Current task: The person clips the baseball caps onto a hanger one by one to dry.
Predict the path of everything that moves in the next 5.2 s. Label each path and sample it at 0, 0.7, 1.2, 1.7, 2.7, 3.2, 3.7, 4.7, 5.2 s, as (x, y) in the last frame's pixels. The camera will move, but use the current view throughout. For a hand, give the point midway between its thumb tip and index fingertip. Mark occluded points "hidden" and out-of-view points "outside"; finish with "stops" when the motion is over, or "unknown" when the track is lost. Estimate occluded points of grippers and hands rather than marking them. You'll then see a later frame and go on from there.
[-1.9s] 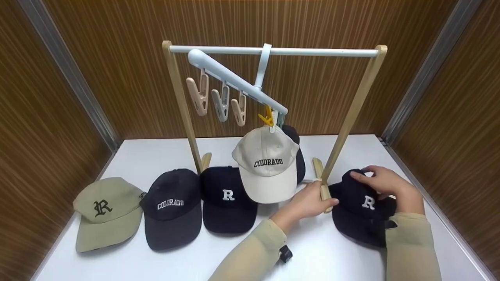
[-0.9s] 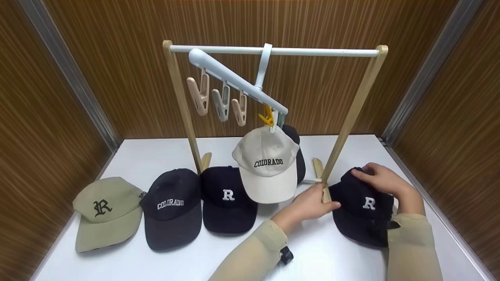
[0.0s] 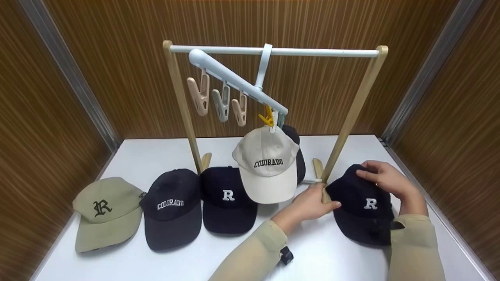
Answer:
navy baseball cap with white R: (362, 205) (356, 207) (352, 208) (348, 208) (339, 203) (332, 199) (328, 196) (319, 193) (314, 192)
left hand: (336, 193) (337, 190) (341, 193) (340, 188) (336, 178) (333, 173) (330, 170) (320, 163) (313, 161)
right hand: (361, 171) (354, 173) (348, 174) (347, 173) (346, 169) (346, 165) (345, 162) (340, 160) (334, 158)

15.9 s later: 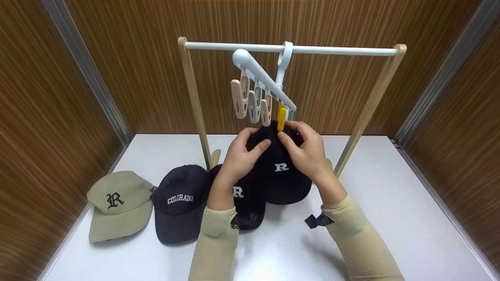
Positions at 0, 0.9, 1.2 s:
left hand: (271, 135) (268, 142) (261, 144)

